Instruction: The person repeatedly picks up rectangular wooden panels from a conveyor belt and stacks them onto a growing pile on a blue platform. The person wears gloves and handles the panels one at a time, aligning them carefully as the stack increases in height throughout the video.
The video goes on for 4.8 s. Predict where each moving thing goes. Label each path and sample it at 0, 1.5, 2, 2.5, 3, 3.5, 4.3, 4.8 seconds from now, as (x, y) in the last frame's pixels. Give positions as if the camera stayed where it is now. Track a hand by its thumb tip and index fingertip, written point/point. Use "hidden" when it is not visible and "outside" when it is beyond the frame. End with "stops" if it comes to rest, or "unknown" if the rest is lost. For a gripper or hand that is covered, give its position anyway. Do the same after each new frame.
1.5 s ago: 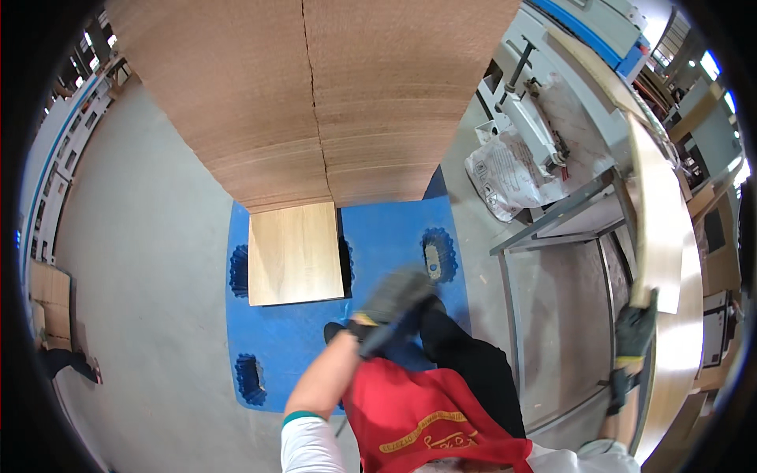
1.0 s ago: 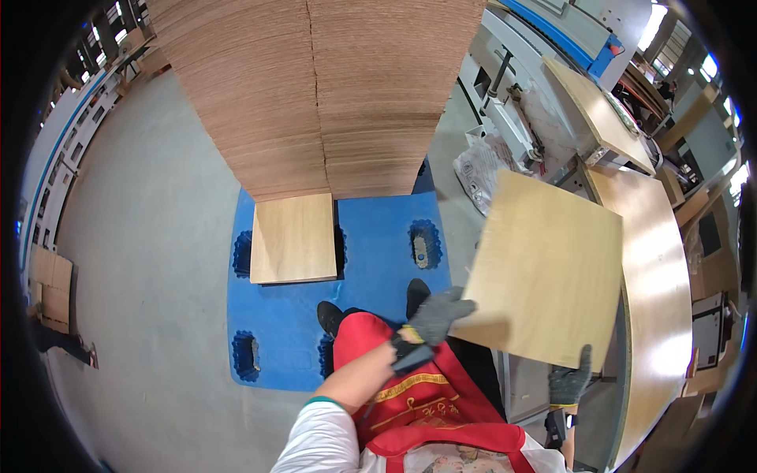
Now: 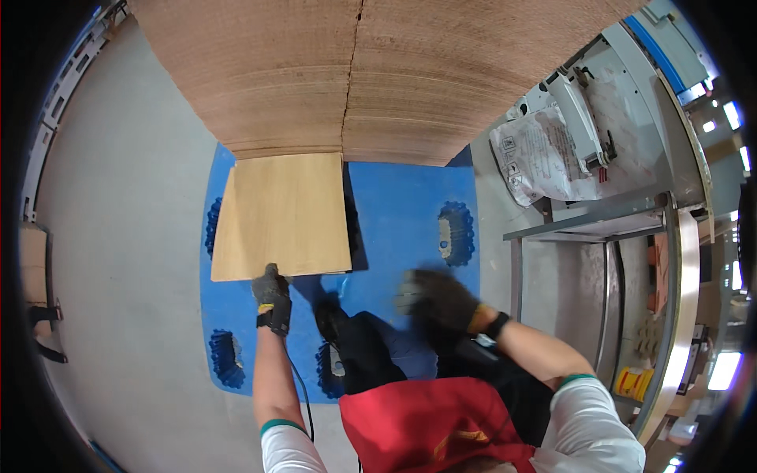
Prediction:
light wooden panel: (692, 148) (675, 282) (575, 319) (313, 273) (279, 210) stops
light wooden panel: hidden (697, 149) (697, 149) (697, 149) (697, 149) (699, 158) (644, 346) (348, 259)
left hand: (281, 276)/(277, 276) (616, 368)/(627, 353) (468, 391)/(483, 370) (326, 314)/(314, 307) (286, 258)/(275, 244) (352, 221)/(355, 207) (533, 381)/(542, 351) (267, 318)/(268, 305)
right hand: (416, 304)/(403, 291) (651, 366)/(643, 353) (613, 383)/(605, 370) (362, 305)/(349, 296) (574, 269)/(562, 256) (704, 209)/(696, 197) (641, 391)/(635, 374) (417, 300)/(413, 296)

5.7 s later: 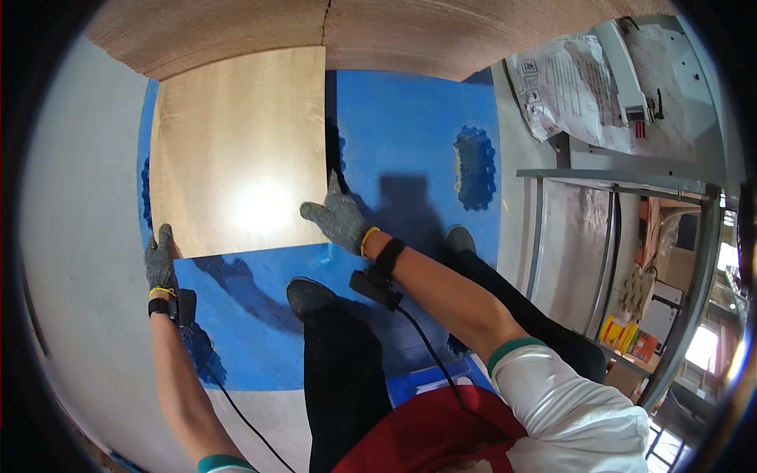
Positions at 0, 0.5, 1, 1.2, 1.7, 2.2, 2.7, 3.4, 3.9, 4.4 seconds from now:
light wooden panel: (240, 154) (276, 207) (276, 207) (276, 207) (276, 207) (276, 207) hidden hidden hidden hidden
light wooden panel: hidden hidden hidden hidden (699, 333) (343, 297) (229, 155) (247, 153) stops
left hand: (167, 226)/(170, 229) (229, 267)/(204, 252) (687, 347)/(703, 321) (689, 376)/(682, 360) (605, 446)/(620, 400) (320, 359)/(329, 357) (244, 258)/(227, 256) (289, 221)/(287, 207) (633, 373)/(646, 349) (635, 385)/(626, 372)
right hand: (302, 214)/(339, 175) (706, 254)/(697, 244) (729, 294)/(727, 285) (670, 365)/(666, 349) (649, 379)/(649, 365) (400, 367)/(387, 344) (599, 300)/(576, 281) (711, 291)/(703, 263) (724, 313)/(723, 304) (649, 402)/(652, 385)

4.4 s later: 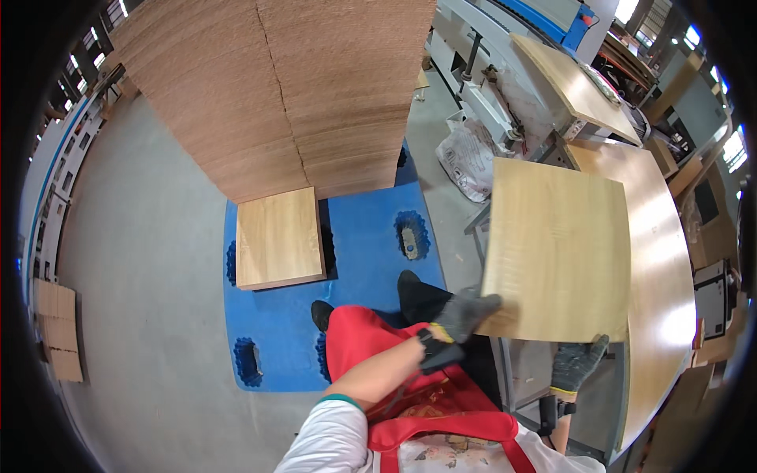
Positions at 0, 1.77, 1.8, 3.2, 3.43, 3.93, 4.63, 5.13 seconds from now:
light wooden panel: (558, 252) (287, 221) (287, 221) (287, 221) hidden hidden hidden hidden
light wooden panel: (576, 86) (575, 90) (577, 93) (291, 251) (278, 228) (279, 231) (287, 233) (287, 233)
light wooden panel: hidden (564, 83) (564, 83) (564, 83) (564, 83) (564, 83) (565, 157) (478, 237)
left hand: (498, 301)/(497, 300) (337, 242)/(341, 235) (352, 244)/(357, 237) (301, 281)/(303, 283) (296, 279)/(288, 278) (291, 261)/(290, 267) (521, 219)/(532, 217) (393, 293)/(398, 276)
right hand: (591, 336)/(586, 320) (600, 134)/(596, 133) (602, 139)/(596, 137) (337, 292)/(328, 285) (381, 269)/(369, 263) (599, 141)/(588, 134) (571, 234)/(559, 223) (564, 294)/(555, 285)

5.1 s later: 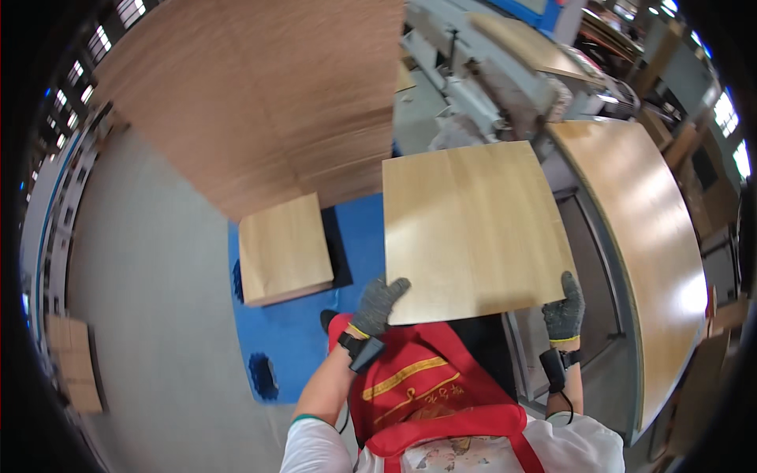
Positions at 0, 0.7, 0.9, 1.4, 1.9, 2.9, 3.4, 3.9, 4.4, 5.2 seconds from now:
light wooden panel: (475, 231) (280, 249) (280, 247) (279, 249) (280, 252) (272, 245) (272, 245) (272, 245) hidden hidden
light wooden panel: (532, 50) hidden hidden hidden hidden (601, 207) (507, 234) (301, 272) (272, 244) (278, 248)
left hand: (397, 296)/(400, 278) (256, 305)/(239, 298) (253, 291)/(239, 289) (239, 279)/(238, 289) (231, 280)/(223, 281) (582, 284)/(570, 255) (481, 316)/(474, 299) (311, 302)/(312, 301) (283, 290)/(283, 296) (343, 285)/(343, 281)
right hand: (567, 277)/(557, 269) (332, 276)/(341, 258) (319, 250)/(341, 242) (302, 239)/(324, 239) (309, 233)/(325, 230) (586, 274)/(569, 264) (564, 296)/(557, 284) (347, 309)/(339, 296) (385, 248)/(369, 241) (629, 163)/(615, 150)

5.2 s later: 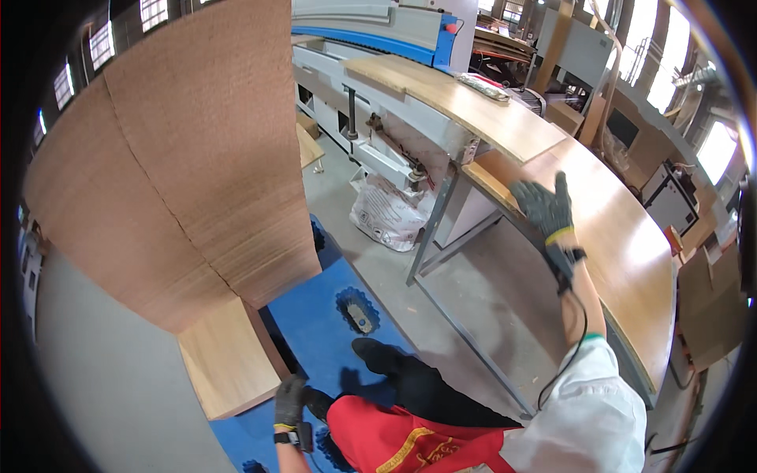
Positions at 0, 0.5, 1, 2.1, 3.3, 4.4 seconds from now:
light wooden panel: (487, 115) (532, 231) (443, 334) (225, 366) (203, 420) (203, 420)
light wooden panel: (384, 71) (384, 71) (384, 71) (384, 71) (554, 177) (429, 359)
left hand: (301, 387)/(299, 383) (471, 351)/(473, 330) (412, 439)/(410, 419) (226, 409)/(235, 409) (373, 393)/(366, 373) (354, 402)/(346, 389)
right hand: (545, 175)/(527, 168) (529, 300)/(503, 304) (505, 362)/(489, 362) (424, 306)/(413, 305) (525, 271)/(506, 263) (530, 333)/(504, 322)

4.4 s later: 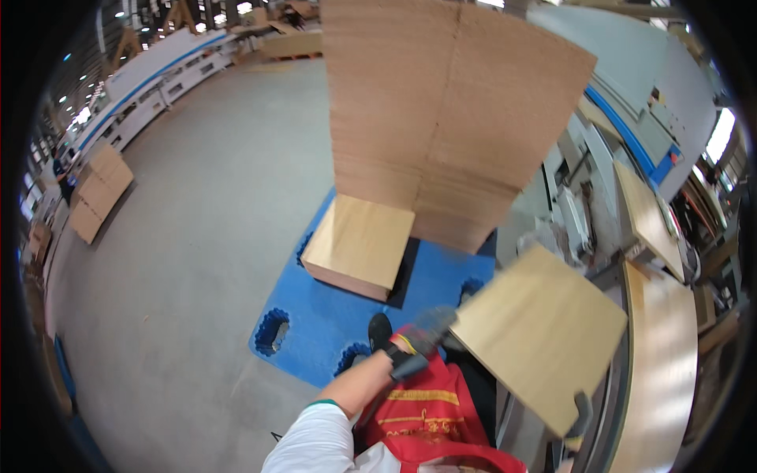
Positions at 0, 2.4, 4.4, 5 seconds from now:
light wooden panel: (541, 335) (399, 237) hidden hidden
light wooden panel: (648, 219) (663, 315) (362, 233) (365, 236)
light wooden panel: hidden (655, 219) (655, 219) (665, 346)
left hand: (453, 333)/(459, 319) (455, 293)/(459, 292) (361, 278)/(361, 271) (452, 311)/(453, 312)
right hand: (583, 394)/(574, 377) (633, 395)/(626, 379) (648, 372)/(649, 351) (631, 374)/(638, 360)

